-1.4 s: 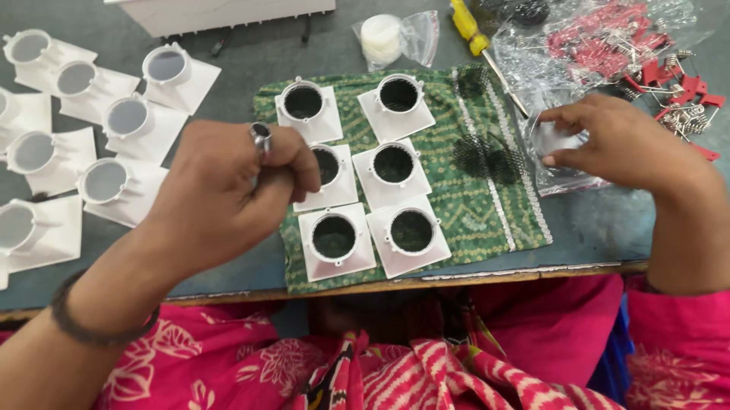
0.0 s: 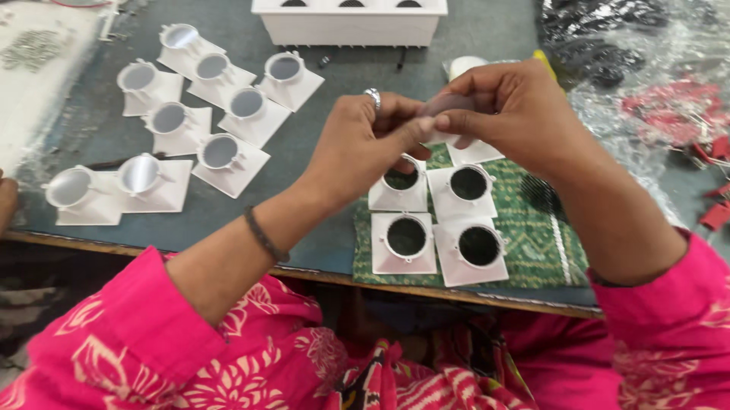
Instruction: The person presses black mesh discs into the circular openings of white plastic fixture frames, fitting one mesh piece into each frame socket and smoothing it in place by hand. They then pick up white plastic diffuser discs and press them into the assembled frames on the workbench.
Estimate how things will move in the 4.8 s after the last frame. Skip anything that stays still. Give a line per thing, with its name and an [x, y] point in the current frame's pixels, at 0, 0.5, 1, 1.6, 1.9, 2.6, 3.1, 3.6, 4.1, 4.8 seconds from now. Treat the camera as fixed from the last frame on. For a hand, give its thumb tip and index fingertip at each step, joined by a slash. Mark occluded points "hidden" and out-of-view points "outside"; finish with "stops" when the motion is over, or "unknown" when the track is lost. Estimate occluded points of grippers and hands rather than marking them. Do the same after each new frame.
stack of translucent diffuser discs: [443, 110] [399, 109] [398, 126] [400, 126] [409, 121] [398, 93] [393, 89] [387, 100] [348, 74] [371, 92]
translucent diffuser disc: hidden [497, 91] [486, 126] [481, 128] [480, 125] hidden hidden hidden hidden hidden
translucent diffuser disc: hidden hidden hidden hidden hidden [404, 101] [393, 90] [391, 101] [401, 105] [399, 116]
left hand: [427, 122]/[429, 119] [381, 101]/[385, 106] [379, 117]/[381, 121] [382, 117]/[385, 121] [391, 114]/[394, 117] [377, 87]/[381, 97] [372, 85]/[379, 92] [369, 96]/[367, 76] [328, 70]/[330, 58] [353, 86]/[357, 81]
right hand: [445, 121]/[438, 106] [494, 68]/[488, 67] [491, 108]/[496, 103] [481, 116]/[485, 109] [483, 82]/[482, 76] [424, 91]/[425, 81] [416, 81]/[414, 76] [412, 84]/[411, 86] [409, 88]/[414, 82] [408, 82]/[412, 81]

